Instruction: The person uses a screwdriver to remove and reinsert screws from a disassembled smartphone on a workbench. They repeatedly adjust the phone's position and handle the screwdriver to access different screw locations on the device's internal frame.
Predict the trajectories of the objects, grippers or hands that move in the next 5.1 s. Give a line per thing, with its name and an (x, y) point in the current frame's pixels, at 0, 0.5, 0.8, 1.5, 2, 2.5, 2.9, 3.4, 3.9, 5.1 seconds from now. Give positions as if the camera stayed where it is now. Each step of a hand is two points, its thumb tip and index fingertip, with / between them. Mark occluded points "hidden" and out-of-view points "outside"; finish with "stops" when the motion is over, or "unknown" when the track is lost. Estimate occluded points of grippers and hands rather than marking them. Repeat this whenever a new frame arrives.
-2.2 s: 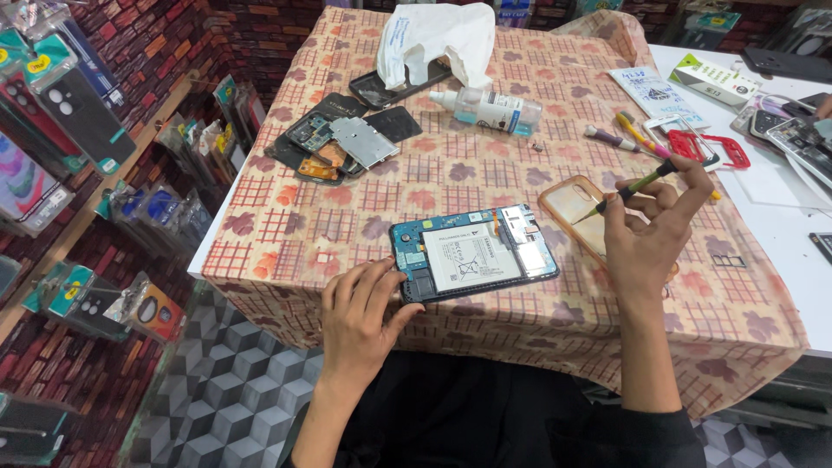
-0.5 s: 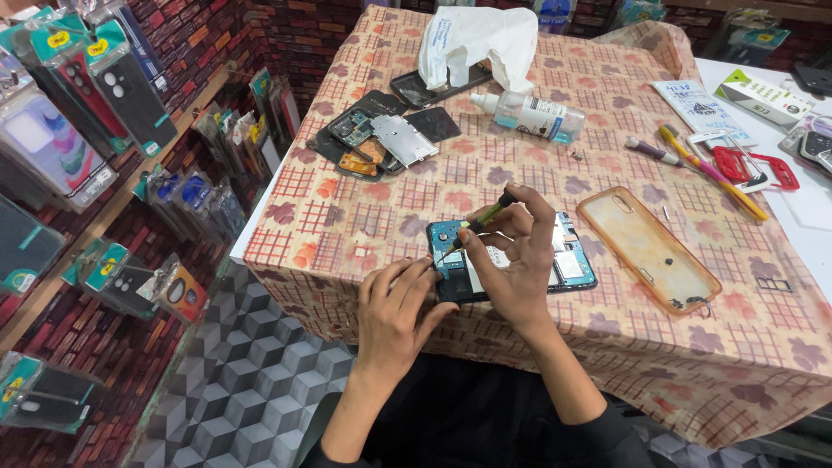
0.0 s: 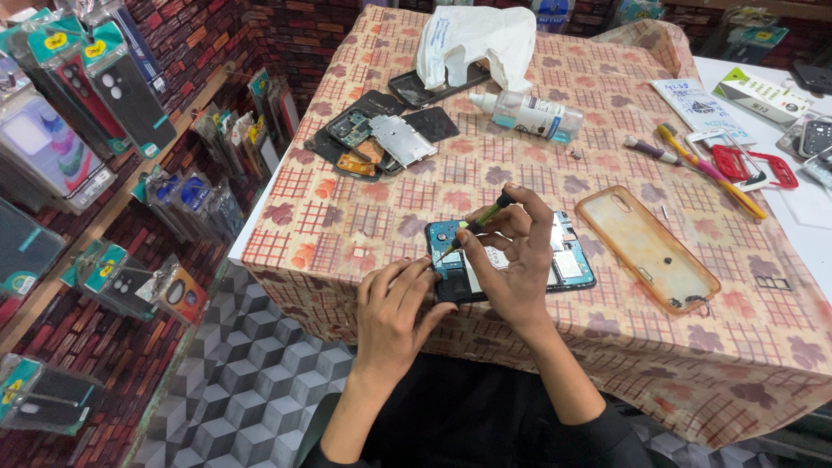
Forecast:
black and green precision screwdriver: (477, 224) (476, 223) (476, 223) (433, 235) (446, 225) (458, 225) (464, 224) (466, 225) (466, 230) (462, 194)
right hand: (463, 233)/(509, 187) (464, 234)/(510, 188) (463, 235)/(508, 189) (444, 245)/(426, 200) (441, 240)/(453, 179) (447, 236)/(479, 183) (447, 238)/(484, 185) (450, 231)/(489, 186) (455, 248)/(497, 204) (451, 225)/(483, 157)

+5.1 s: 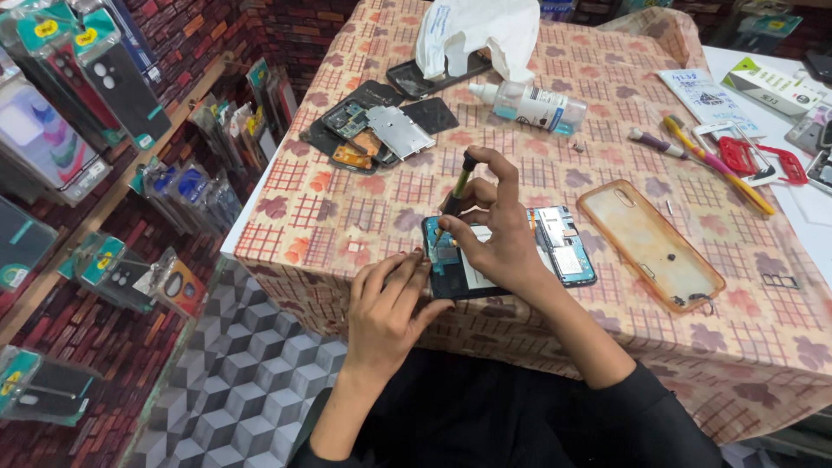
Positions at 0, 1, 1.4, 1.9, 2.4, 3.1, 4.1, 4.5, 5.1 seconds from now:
black and green precision screwdriver: (456, 191) (453, 203) (454, 203) (446, 211) (439, 197) (449, 194) (443, 203) (443, 198) (455, 190)
left hand: (447, 303)/(422, 261) (447, 304)/(427, 264) (447, 302)/(426, 263) (447, 303)/(425, 263) (447, 304)/(427, 264) (451, 305)/(424, 261) (426, 252)/(418, 248) (428, 246)/(420, 242) (420, 248)/(415, 243)
right hand: (445, 222)/(477, 152) (442, 228)/(471, 167) (443, 228)/(472, 168) (436, 238)/(461, 174) (437, 221)/(444, 156) (447, 212)/(461, 154) (447, 208)/(455, 161) (437, 220)/(450, 155) (445, 209)/(469, 140)

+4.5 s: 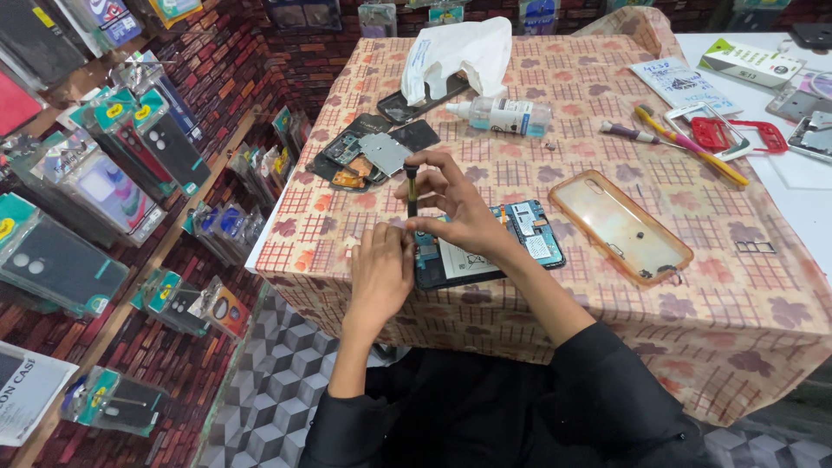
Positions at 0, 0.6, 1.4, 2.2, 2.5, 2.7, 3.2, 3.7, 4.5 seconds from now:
right hand: (410, 220)/(412, 164) (416, 210)/(428, 150) (412, 217)/(420, 157) (414, 220)/(412, 169) (414, 220)/(411, 167) (420, 213)/(412, 164) (412, 221)/(414, 166) (419, 215)/(418, 162) (424, 209)/(427, 156)

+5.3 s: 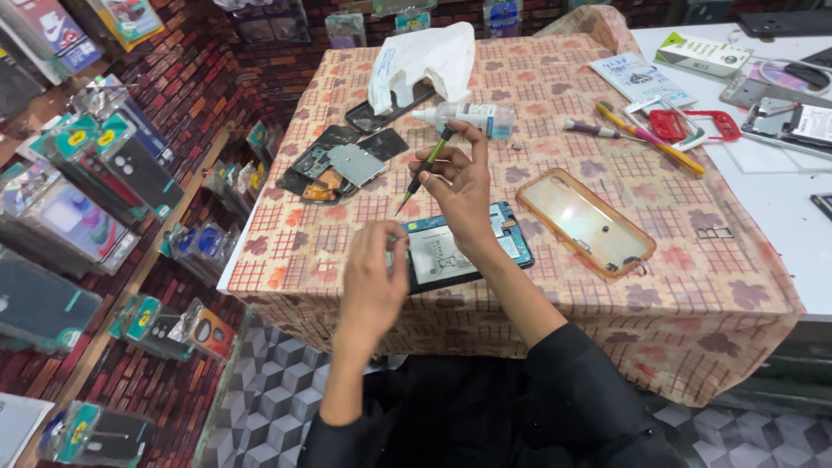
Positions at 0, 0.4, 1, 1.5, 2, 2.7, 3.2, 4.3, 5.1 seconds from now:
black and green precision screwdriver: (424, 169) (439, 168) (426, 175) (392, 203) (385, 213) stops
left hand: (403, 241)/(399, 236) (592, 210)/(594, 199) (528, 223)/(531, 206) (374, 243)/(371, 227) (384, 249)/(379, 235) (381, 246)/(380, 235) (383, 246)/(378, 235) (379, 248)/(380, 230) (383, 248)/(384, 230)
right hand: (424, 177)/(451, 126) (435, 171)/(464, 128) (415, 183)/(442, 130) (384, 229)/(388, 169) (381, 232)/(381, 177) (379, 236)/(381, 178) (380, 237)/(373, 186) stops

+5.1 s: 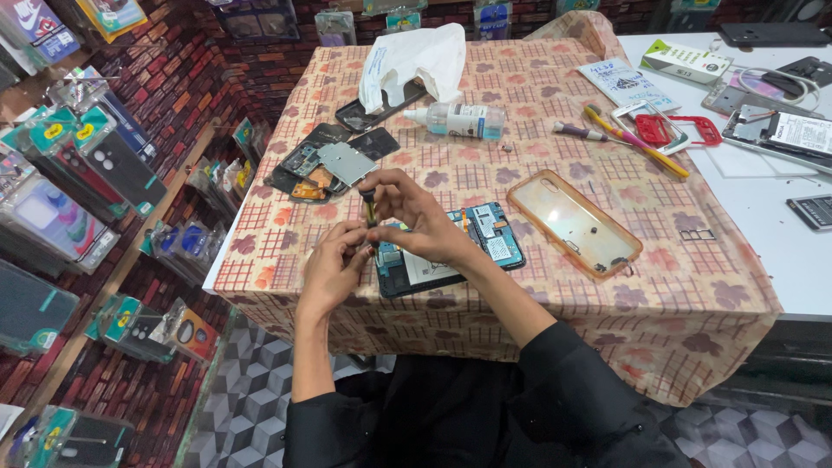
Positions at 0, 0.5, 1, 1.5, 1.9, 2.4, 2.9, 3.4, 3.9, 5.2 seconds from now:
black and green precision screwdriver: (372, 221) (373, 221) (375, 215) (378, 211) (377, 216) (377, 217) (380, 211) (393, 196) (386, 203) (395, 193)
left hand: (371, 252)/(373, 233) (370, 249)/(372, 232) (371, 250)/(372, 230) (369, 251)/(374, 228) (371, 258)/(379, 240) (370, 260)/(377, 250) (373, 268)/(373, 259) (376, 264)/(373, 260) (367, 267)/(372, 254) (561, 197)/(575, 174)
right hand: (368, 240)/(362, 185) (373, 238)/(365, 186) (374, 225)/(372, 178) (385, 212)/(382, 167) (378, 220)/(374, 178) (380, 218)/(376, 176) (383, 213)/(383, 167) (394, 198)/(397, 155) (385, 205)/(385, 161) (386, 199)/(398, 151)

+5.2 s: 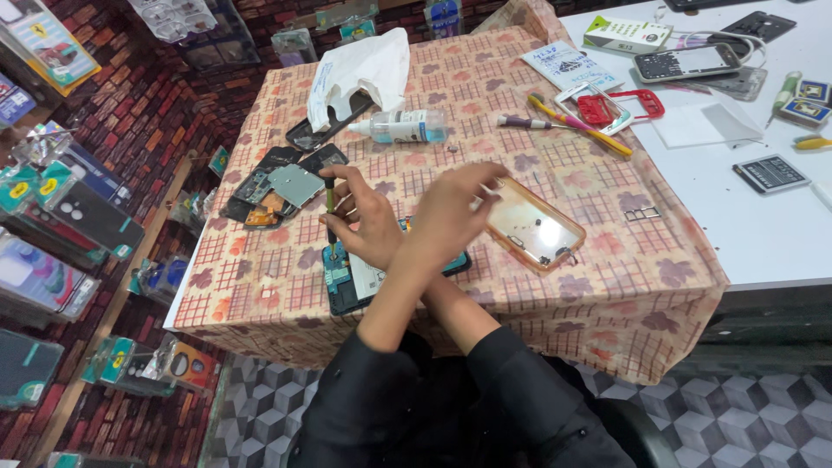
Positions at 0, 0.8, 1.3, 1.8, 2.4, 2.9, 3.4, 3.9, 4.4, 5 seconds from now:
black and green precision screwdriver: (330, 214) (459, 204) (458, 210) (448, 215) (455, 214) (456, 205) (455, 209) (468, 205) (458, 210) (452, 212)
left hand: (493, 199)/(503, 174) (458, 276)/(426, 214) (460, 286)/(423, 210) (458, 290)/(444, 227) (455, 259)/(453, 251) (460, 254)/(451, 240) (457, 252)/(449, 247) (452, 240)/(446, 236) (452, 253)/(450, 244) (456, 255)/(448, 244)
right hand: (324, 221)/(326, 173) (450, 207)/(463, 169) (446, 210)/(460, 173) (452, 226)/(448, 189) (458, 226)/(462, 180) (452, 227)/(460, 170) (462, 221)/(465, 167) (470, 214)/(483, 159) (457, 220)/(464, 170) (448, 228)/(461, 173)

